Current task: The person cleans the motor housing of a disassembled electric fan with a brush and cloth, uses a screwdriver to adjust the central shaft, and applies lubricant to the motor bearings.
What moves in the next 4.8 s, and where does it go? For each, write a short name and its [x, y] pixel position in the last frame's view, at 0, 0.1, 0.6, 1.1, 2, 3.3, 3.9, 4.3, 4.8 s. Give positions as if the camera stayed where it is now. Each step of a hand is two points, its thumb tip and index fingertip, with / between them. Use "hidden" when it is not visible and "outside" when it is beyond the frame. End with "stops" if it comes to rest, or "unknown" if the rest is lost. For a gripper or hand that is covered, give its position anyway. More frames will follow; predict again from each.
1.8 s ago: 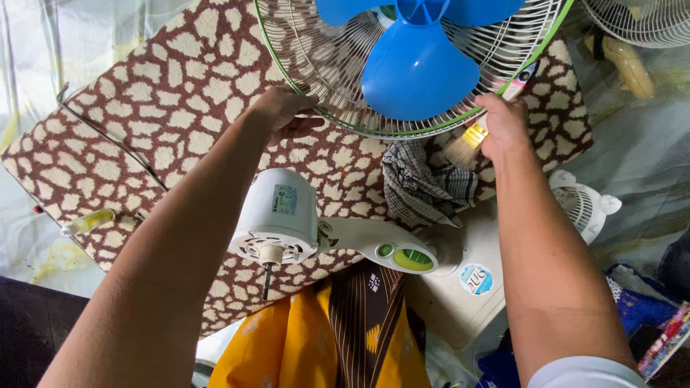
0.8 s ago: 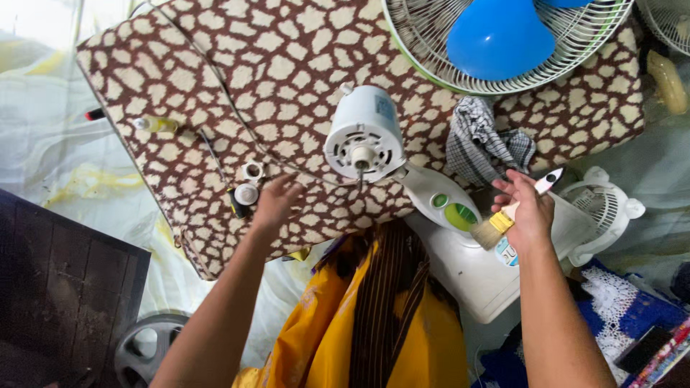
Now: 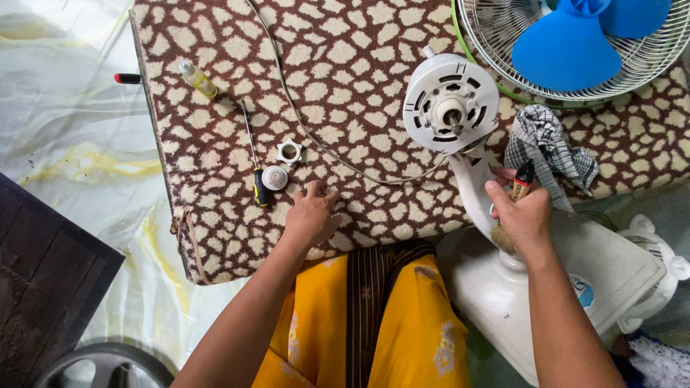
wooden-handled paintbrush: [515, 203] [513, 198] [534, 187] [471, 219] [574, 155] [500, 155] [480, 97] [510, 119] [463, 163]
left hand: [339, 220]/[336, 192] [339, 222]/[336, 192] [337, 217]/[332, 193] [343, 212]/[334, 187] [341, 211]/[332, 189] [402, 107]/[423, 77] [393, 106]/[420, 82] [384, 101]/[418, 76] [386, 103]/[410, 80]
right hand: [490, 185]/[494, 172] [489, 182]/[492, 169] [511, 165]/[507, 154] [449, 213]/[447, 204] [640, 127]/[563, 131] [486, 150]/[491, 140] [462, 104]/[460, 93] [482, 102]/[487, 88] [461, 158]/[459, 147]

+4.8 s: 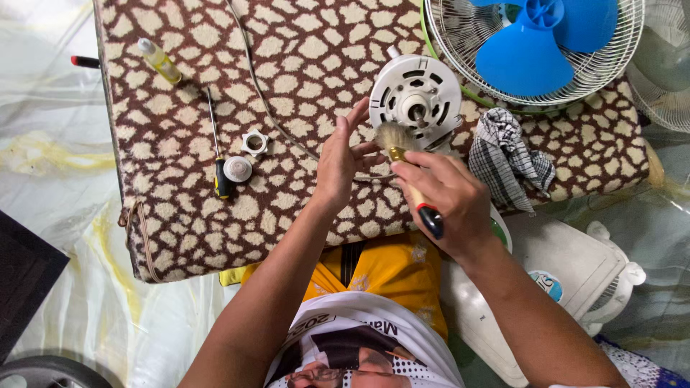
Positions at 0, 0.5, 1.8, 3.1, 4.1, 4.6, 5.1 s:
wooden-handled paintbrush: [412, 181] [528, 126] [486, 156] [470, 103] [379, 174] [431, 187] [475, 183]
left hand: [338, 116]/[365, 97] [378, 140]/[361, 97] [371, 142]/[357, 101] [375, 143]/[363, 101] [372, 141]/[364, 98] [369, 139]/[355, 96] [362, 138]/[348, 98]
right hand: [410, 176]/[408, 164] [499, 119]/[497, 113] [472, 150]/[471, 142] [466, 87]/[467, 78] [374, 172]/[371, 156] [419, 177]/[422, 169] [467, 168]/[471, 159]

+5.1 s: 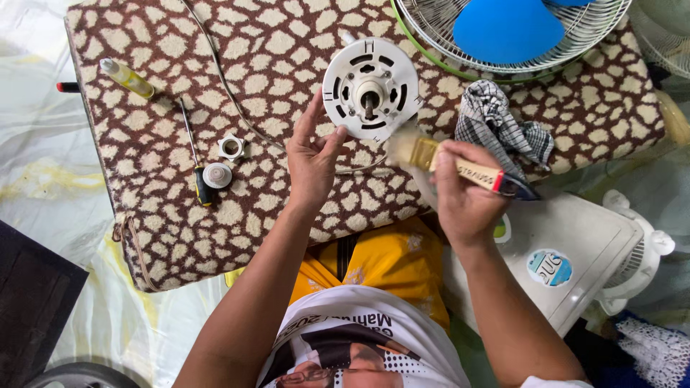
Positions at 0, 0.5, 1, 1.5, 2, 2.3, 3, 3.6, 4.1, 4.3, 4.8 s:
wooden-handled paintbrush: [458, 166] [514, 135] [507, 165] [518, 143] [487, 115] [517, 81] [448, 171] [426, 180] [314, 171] [304, 175] [304, 175]
black-and-white checkered cloth: [500, 127] [500, 127] [500, 127] [500, 127] [500, 127] [500, 127] [500, 127] [500, 127] [502, 119] [480, 161] [403, 196]
left hand: [341, 131]/[320, 91] [341, 128]/[319, 89] [334, 130]/[322, 104] [327, 129]/[312, 101] [318, 126]/[317, 103] [337, 137]/[338, 118] [373, 160]/[376, 137] [406, 210]/[403, 186] [311, 183]/[306, 156] [315, 155]/[353, 155] [321, 196]/[367, 189]
right hand: [447, 151]/[452, 140] [497, 120]/[505, 109] [494, 147]/[500, 140] [504, 129]/[509, 118] [479, 105]/[479, 100] [508, 63]/[501, 74] [445, 157]/[442, 156] [422, 177]/[422, 176] [492, 125]/[494, 126] [497, 168]/[502, 141] [394, 205]/[407, 189]

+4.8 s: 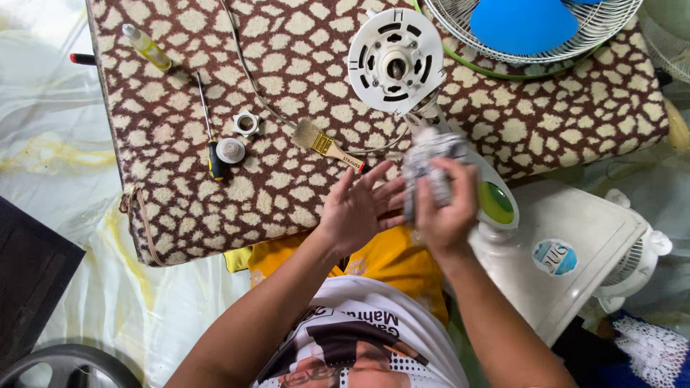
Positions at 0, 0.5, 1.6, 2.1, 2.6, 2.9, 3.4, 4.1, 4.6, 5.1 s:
black-and-white checkered cloth: [433, 167] [443, 121] [470, 163] [537, 198] [523, 203] [519, 199] [517, 234] [442, 122] [428, 154] [420, 159]
left hand: [348, 167]/[394, 163] [376, 139]/[389, 130] [376, 135]/[393, 130] [409, 156]/[392, 132] [412, 164]/[394, 135] [410, 162]/[395, 134] [450, 216]/[464, 175] [395, 149]/[396, 137] [383, 138]/[405, 135] [393, 146]/[407, 140]
right hand: [421, 177]/[435, 162] [430, 151]/[446, 142] [433, 201]/[479, 169] [525, 227]/[539, 189] [507, 228]/[504, 199] [505, 232]/[501, 199] [499, 243]/[507, 200] [444, 124]/[436, 105] [427, 187]/[421, 170] [432, 193]/[429, 187]

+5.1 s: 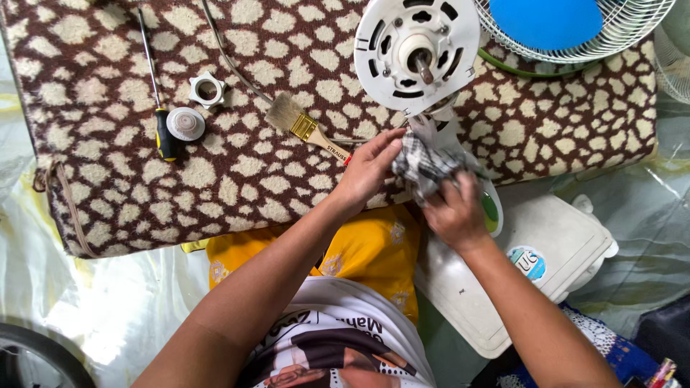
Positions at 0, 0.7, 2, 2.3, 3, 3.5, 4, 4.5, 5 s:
black-and-white checkered cloth: [431, 164] [474, 153] [419, 9] [380, 27] [380, 2] outside [365, 61] outside [445, 114]
white fan body with motor housing: [417, 52] [417, 52] [417, 52] [417, 52] [417, 52] [417, 52] [424, 68] [414, 33] [384, 57]
left hand: [398, 141]/[411, 133] [367, 110]/[394, 118] outside [362, 40]/[386, 46] [383, 14]/[399, 22] [352, 46]/[378, 25] [374, 58]/[407, 67] outside [341, 75]/[352, 75]
right hand: [428, 194]/[426, 188] [499, 148]/[492, 146] outside/[388, 16] outside outside outside [436, 11]/[427, 46] outside [424, 144]/[452, 110]

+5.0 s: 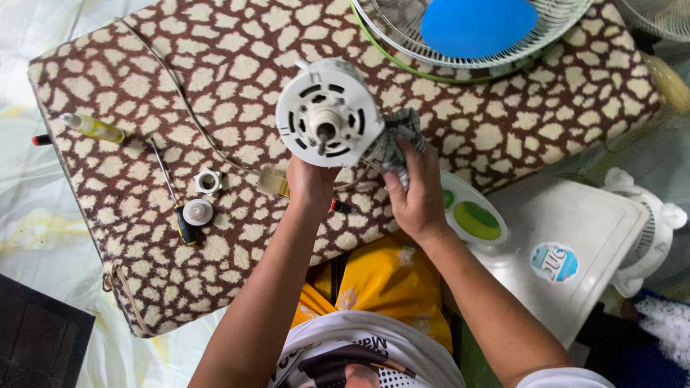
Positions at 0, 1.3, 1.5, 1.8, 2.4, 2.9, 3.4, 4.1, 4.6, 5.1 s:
black-and-white checkered cloth: [397, 142] [500, 200] [476, 188] [478, 183] [458, 164] [428, 149] [368, 45] [346, 84] [310, 105] [332, 73]
white fan body with motor housing: [328, 113] [287, 104] [304, 112] [340, 121] [387, 112] [359, 112] stops
left hand: [307, 134]/[320, 130] [379, 168]/[377, 163] [390, 171]/[382, 163] [419, 186]/[408, 177] [417, 178]/[414, 183] [336, 143]/[358, 128] [313, 137]/[325, 116] [330, 96]/[349, 98] [324, 119]/[330, 116] [326, 100]/[339, 89]
right hand: [387, 173]/[402, 137] [505, 199]/[507, 179] [437, 232]/[463, 185] [434, 238]/[466, 176] [438, 179]/[456, 155] [406, 185]/[431, 146] [377, 44]/[366, 40] [392, 65]/[381, 73] [366, 49]/[352, 68] [375, 55]/[368, 70]

